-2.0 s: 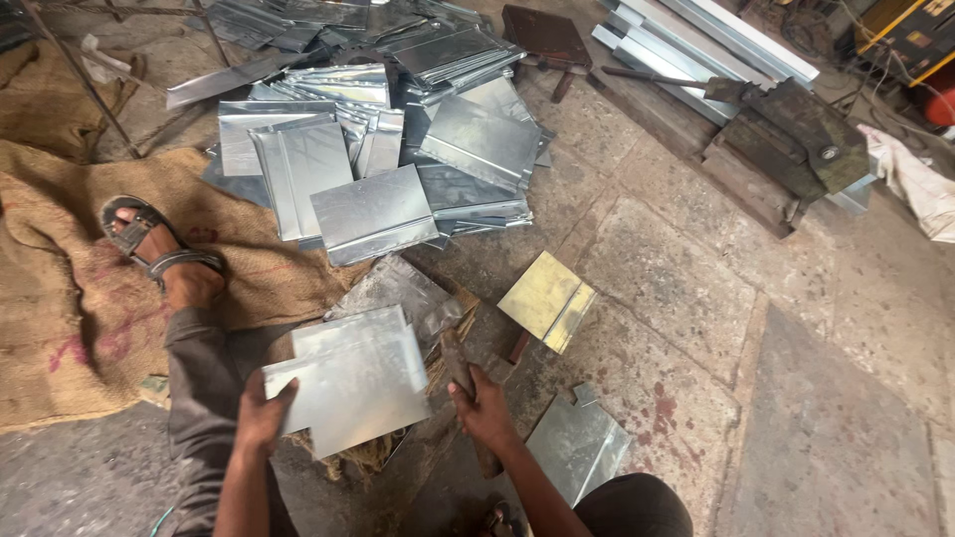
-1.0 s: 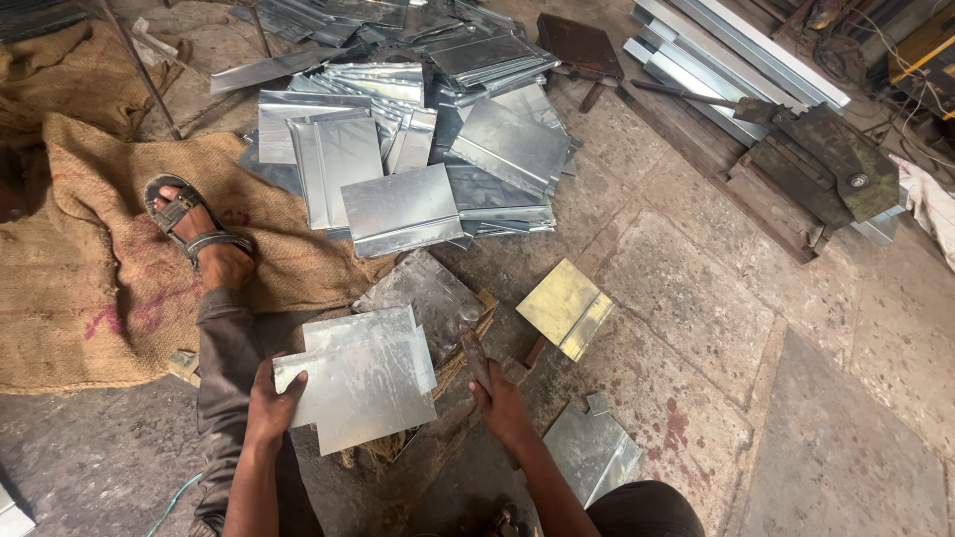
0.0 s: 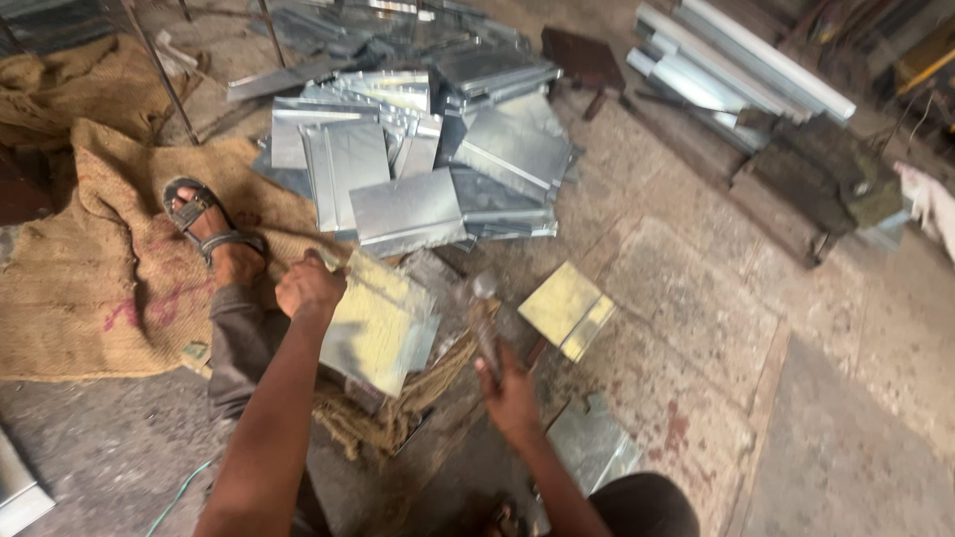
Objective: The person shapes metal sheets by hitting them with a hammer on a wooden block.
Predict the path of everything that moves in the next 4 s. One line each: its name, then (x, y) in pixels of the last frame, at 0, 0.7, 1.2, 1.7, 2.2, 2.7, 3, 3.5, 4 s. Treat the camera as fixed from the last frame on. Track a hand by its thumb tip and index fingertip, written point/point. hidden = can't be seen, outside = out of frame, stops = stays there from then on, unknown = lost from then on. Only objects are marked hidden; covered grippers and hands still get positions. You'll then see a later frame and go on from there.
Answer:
hammer with wooden handle: (483, 325) (454, 308) (541, 309) (581, 294) (511, 295) (463, 347) (704, 285) (502, 274) (479, 307)
notched metal sheet: (373, 322) (398, 315) (373, 326) (373, 321) (376, 303) (378, 297) (376, 316) (380, 310) (372, 339)
left hand: (349, 267)/(312, 260) (370, 241)/(350, 248) (343, 268)/(307, 274) (343, 262)/(311, 268) (334, 239)/(333, 247) (338, 242)/(317, 260) (333, 268)/(309, 289) (329, 284)/(305, 304) (325, 291)/(296, 318)
right hand: (480, 362)/(496, 335) (451, 354)/(466, 327) (524, 348)/(538, 321) (538, 342)/(554, 323) (501, 350)/(514, 327) (474, 358)/(478, 356) (601, 328)/(601, 304) (487, 345)/(497, 343) (476, 339)/(484, 332)

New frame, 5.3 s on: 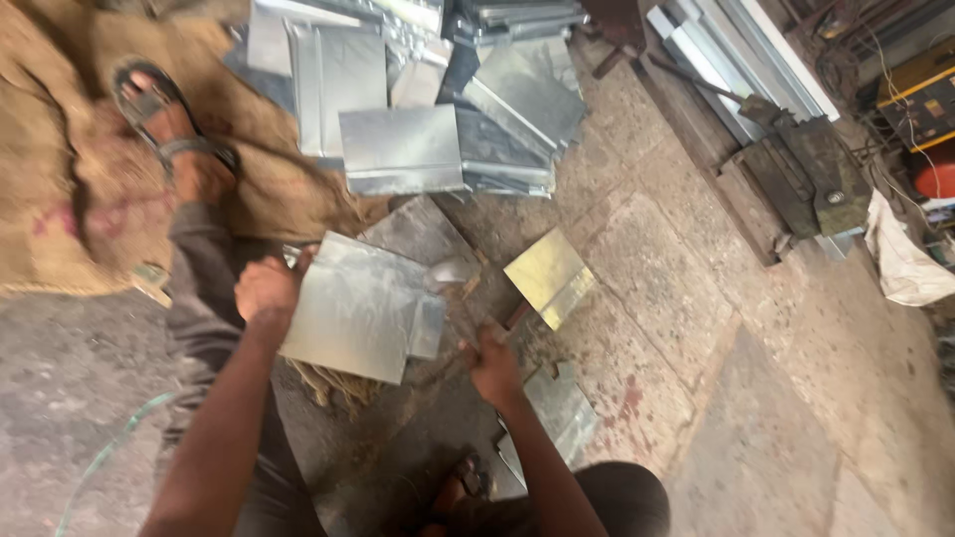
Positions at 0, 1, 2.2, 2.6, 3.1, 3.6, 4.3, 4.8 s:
hammer with wooden handle: (455, 306) (654, 309) (643, 309) (589, 311) (561, 283) (463, 294) (449, 296) (539, 295)
notched metal sheet: (360, 307) (368, 288) (427, 271) (388, 292) (383, 290) (372, 311) (365, 311) (367, 297)
left hand: (315, 255)/(275, 274) (303, 236)/(280, 262) (372, 288)/(358, 284) (321, 320)/(301, 301) (328, 288)/(309, 297) (314, 294)/(275, 305) (309, 294)/(277, 292) (311, 282)/(277, 284)
right hand: (472, 332)/(484, 320) (572, 348)/(567, 332) (606, 341)/(600, 339) (570, 339)/(561, 347) (542, 332)/(530, 330) (469, 334)/(472, 320) (454, 324)/(466, 327) (483, 323)/(489, 314)

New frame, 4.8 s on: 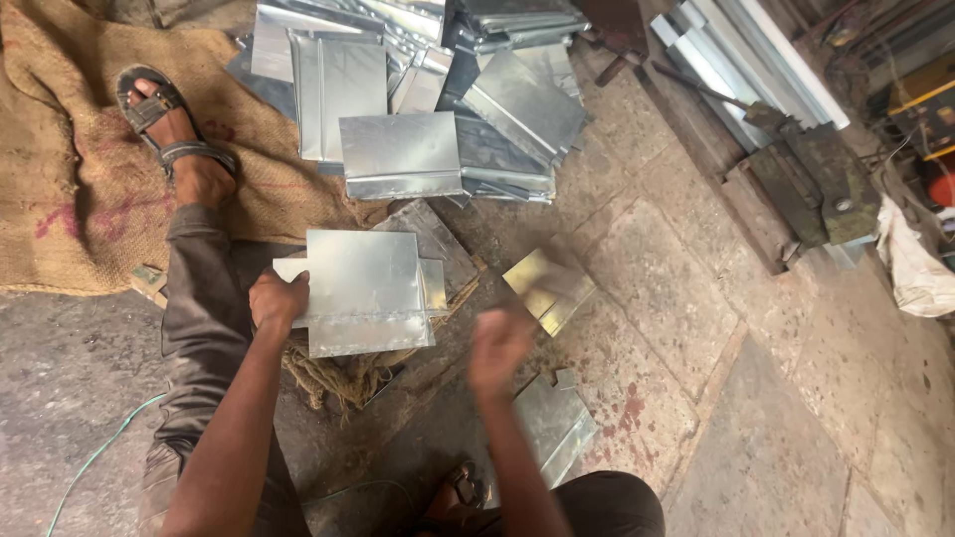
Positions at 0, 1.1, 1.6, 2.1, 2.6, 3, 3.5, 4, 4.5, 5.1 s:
hammer with wooden handle: (534, 291) (639, 311) (543, 287) (501, 295) (488, 294) (471, 308) (456, 318) (469, 295) (443, 297) (450, 304)
notched metal sheet: (364, 291) (366, 273) (359, 265) (354, 259) (355, 246) (354, 242) (352, 246) (354, 257) (356, 259) (356, 277)
left hand: (308, 275)/(274, 277) (309, 250)/(279, 255) (304, 244)/(276, 252) (297, 238)/(267, 245) (299, 223)/(271, 234) (298, 217)/(266, 229) (293, 224)/(265, 230) (296, 234)/(264, 241) (299, 237)/(269, 243) (302, 250)/(267, 252)
right hand: (477, 318)/(484, 309) (552, 357)/(533, 330) (522, 351)/(517, 344) (492, 350)/(493, 353) (479, 350)/(486, 337) (467, 361)/(472, 363) (454, 363)/(465, 356) (468, 342)/(461, 332) (453, 338)/(452, 331) (457, 341)/(458, 334)

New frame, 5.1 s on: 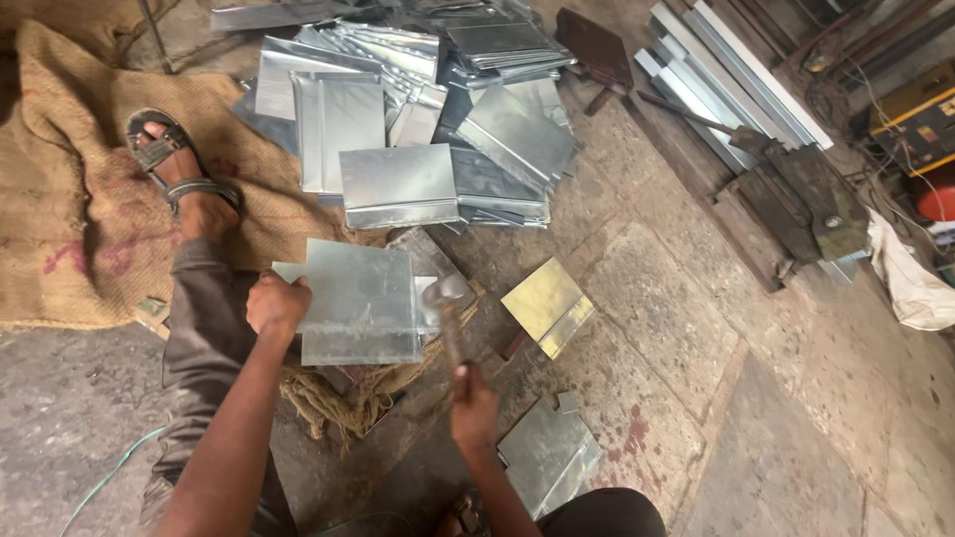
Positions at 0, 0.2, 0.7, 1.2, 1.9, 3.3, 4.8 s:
hammer with wooden handle: (449, 325) (477, 314) (440, 330) (437, 328) (482, 296) (455, 316) (439, 344)
notched metal sheet: (358, 303) (360, 296) (362, 304) (362, 311) (363, 316) (359, 278) (350, 271)
left hand: (305, 278)/(271, 281) (306, 273)/(274, 284) (308, 280)/(279, 286) (308, 288)/(277, 293) (308, 294)/(275, 298) (304, 258)/(279, 269) (297, 245)/(271, 258)
right hand: (457, 361)/(458, 355) (477, 368)/(474, 358) (456, 367)/(456, 361) (454, 362)/(454, 355) (484, 351)/(476, 341) (464, 360)/(456, 355) (462, 372)/(453, 367)

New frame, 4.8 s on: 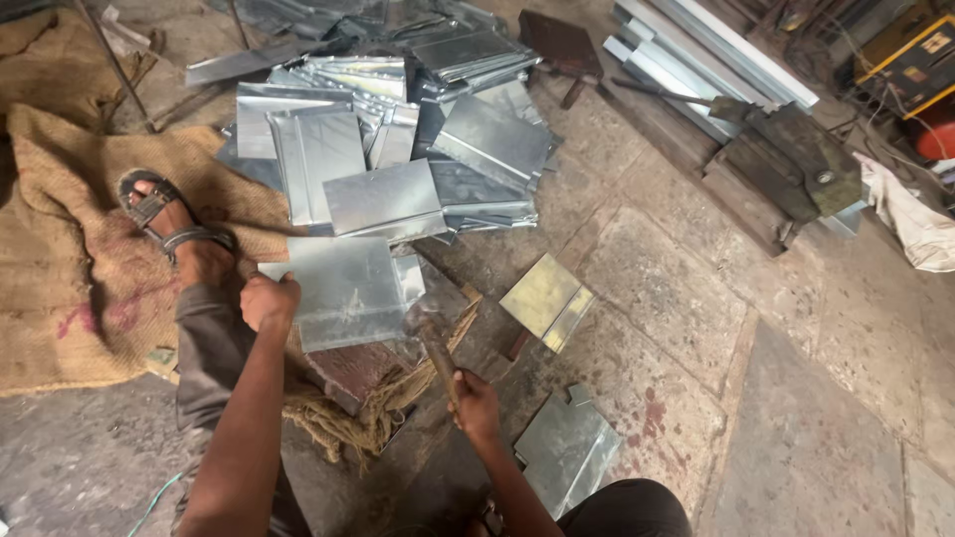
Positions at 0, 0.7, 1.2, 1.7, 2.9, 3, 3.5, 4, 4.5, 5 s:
hammer with wooden handle: (437, 352) (545, 308) (497, 298) (438, 332) (473, 302) (449, 314) (435, 319) (441, 310) (452, 310) (433, 326)
notched metal sheet: (346, 292) (371, 325) (351, 330) (361, 351) (364, 317) (363, 314) (360, 312) (359, 304) (351, 304) (348, 308)
left hand: (292, 273)/(269, 288) (290, 367)/(292, 332) (296, 336)/(281, 332) (315, 343)/(274, 346) (321, 304)/(283, 306) (320, 299)/(287, 307) (315, 299)/(281, 301) (315, 290)/(273, 290) (303, 293)/(273, 294) (301, 299)/(267, 309)
right hand: (461, 377)/(453, 374) (538, 344)/(532, 341) (492, 349)/(490, 333) (442, 371)/(455, 342) (469, 351)/(491, 318) (455, 367)/(474, 333) (437, 357)/(450, 320) (448, 353)/(453, 325) (452, 360)/(465, 331) (446, 379)/(451, 351)

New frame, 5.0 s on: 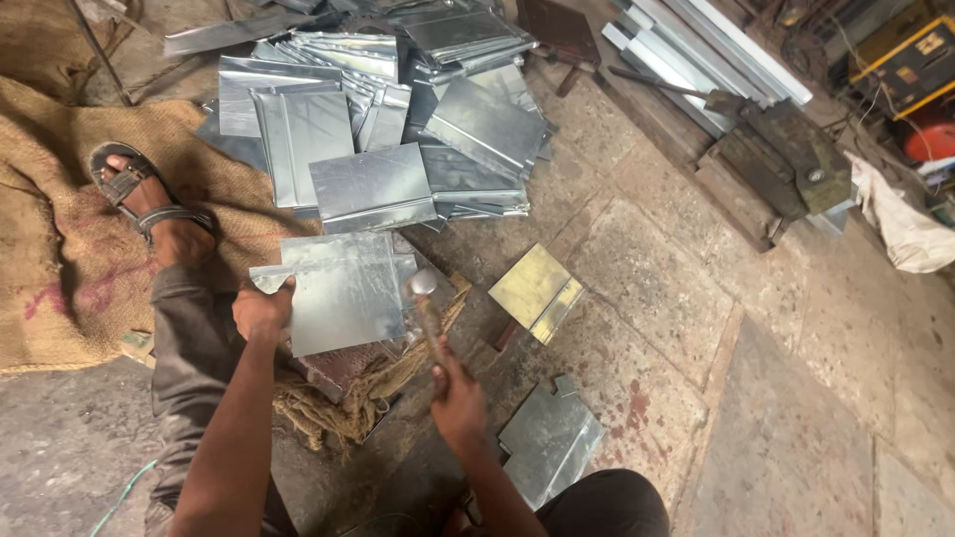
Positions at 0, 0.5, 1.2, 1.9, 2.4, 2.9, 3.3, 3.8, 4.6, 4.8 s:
hammer with wooden handle: (428, 316) (428, 289) (444, 291) (436, 313) (480, 336) (423, 436) (418, 425) (412, 413) (413, 403) (400, 411)
notched metal sheet: (342, 292) (353, 332) (364, 356) (369, 358) (357, 352) (467, 331) (472, 365) (496, 350) stops
notched metal sheet: (549, 439) (549, 439) (549, 439) (549, 439) (549, 439) (549, 439) (549, 439) (561, 419) (565, 410) (554, 414)
left hand: (293, 283)/(258, 292) (304, 324)/(259, 323) (315, 347)/(273, 354) (320, 345)/(276, 351) (299, 343)/(267, 344) (405, 326)/(382, 325) (423, 375)/(393, 385) (543, 452)/(508, 416) (530, 494)/(566, 448) (531, 479)/(556, 477)
right hand: (440, 370)/(446, 341) (435, 343)/(442, 317) (451, 345)/(462, 316) (442, 350)/(449, 324) (479, 360)/(485, 349) (424, 437)/(412, 453) (411, 450)/(399, 467) (410, 469)/(400, 486) (423, 483)/(416, 500) (421, 486)/(415, 502)

